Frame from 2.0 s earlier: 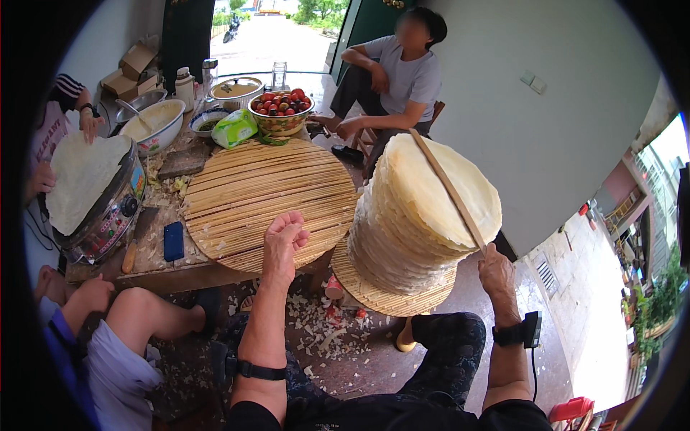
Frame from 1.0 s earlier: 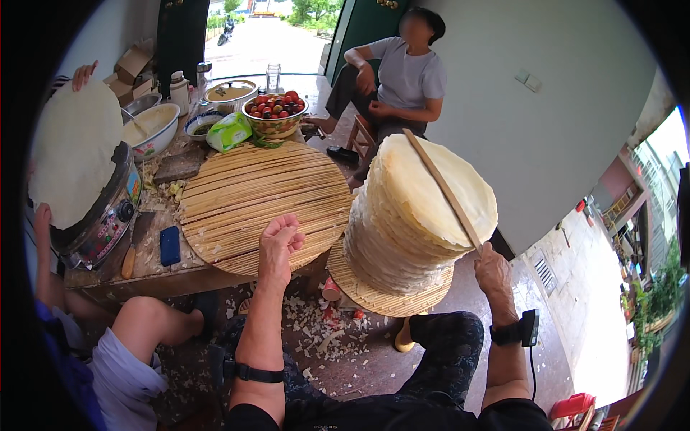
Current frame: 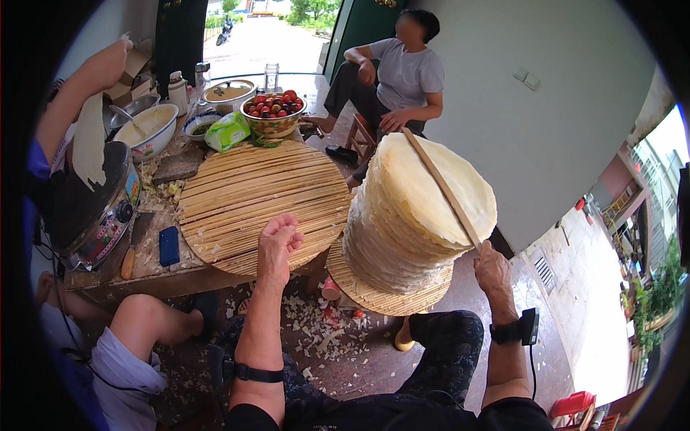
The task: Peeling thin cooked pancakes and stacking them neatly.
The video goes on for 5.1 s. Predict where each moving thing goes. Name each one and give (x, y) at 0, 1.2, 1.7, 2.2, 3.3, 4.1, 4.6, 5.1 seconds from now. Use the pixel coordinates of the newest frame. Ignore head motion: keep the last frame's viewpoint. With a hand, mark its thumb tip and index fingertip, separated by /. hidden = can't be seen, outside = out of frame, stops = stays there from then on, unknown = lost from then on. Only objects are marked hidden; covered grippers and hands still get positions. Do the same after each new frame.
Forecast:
thin white pancake: (89, 142) (89, 142) (278, 209) (279, 208) (272, 202) stops
left hand: (292, 226)/(296, 219) (337, 272)/(338, 264) (352, 263)/(342, 253) (346, 254)/(337, 245) (290, 236)/(300, 236) (312, 236)/(323, 237) (319, 239)/(326, 237) (318, 240)/(324, 236)
right hand: (476, 260)/(484, 254) (477, 258)/(484, 254) (477, 259)/(485, 253) (477, 259)/(485, 253) (477, 257)/(483, 254) (478, 258)/(485, 254) (482, 254)/(489, 248) (478, 256)/(486, 234)

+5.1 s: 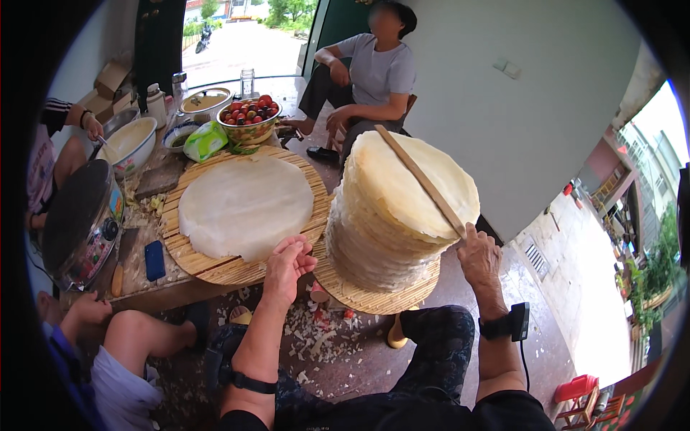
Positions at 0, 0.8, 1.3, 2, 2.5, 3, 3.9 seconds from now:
left hand: (298, 243)/(305, 239) (307, 244)/(312, 239) (291, 236)/(296, 230) (230, 236)/(224, 218) (182, 235)/(172, 232) (186, 233)/(178, 222) (197, 243)/(186, 228)
right hand: (465, 249)/(471, 227) (468, 244)/(472, 223) (393, 277)/(393, 266) (362, 297)/(357, 285) (363, 294)/(359, 286) (358, 295)/(355, 290) (359, 296)/(356, 292)

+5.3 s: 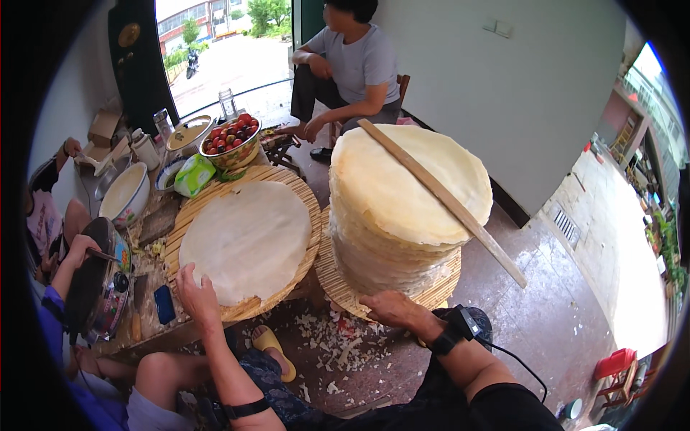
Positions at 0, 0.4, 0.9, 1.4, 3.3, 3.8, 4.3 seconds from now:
left hand: (203, 280)/(192, 266) (243, 266)/(239, 254) (251, 263)/(254, 253) (255, 262)/(258, 253) (111, 379)/(98, 297) (139, 345)/(151, 342) (139, 352)/(139, 350)

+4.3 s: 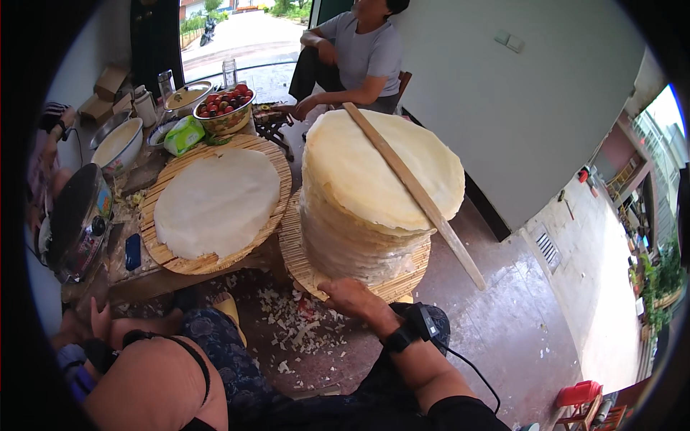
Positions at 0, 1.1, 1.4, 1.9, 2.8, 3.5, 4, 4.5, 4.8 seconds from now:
left hand: (103, 300)/(104, 299) (70, 345)/(63, 254) unknown

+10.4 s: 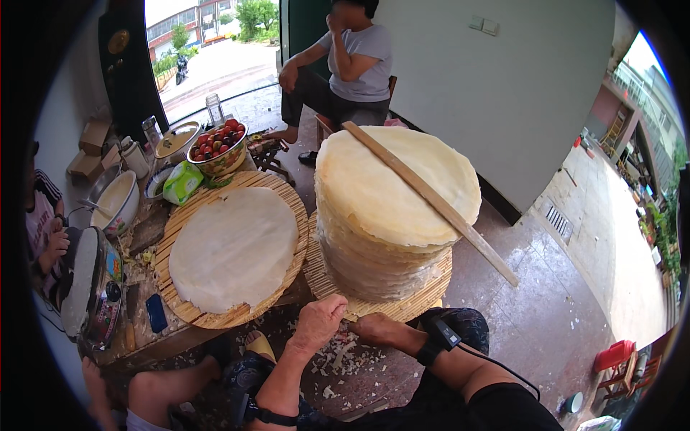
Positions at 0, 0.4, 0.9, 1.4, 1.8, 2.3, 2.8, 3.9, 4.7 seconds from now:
right hand: (359, 337)/(358, 331) (357, 336)/(352, 331) (360, 337)/(358, 332) (360, 337)/(346, 327) (355, 335)/(346, 329) (354, 336)/(346, 329) (354, 336)/(344, 328) (347, 336)/(345, 332) (356, 338)/(351, 335)

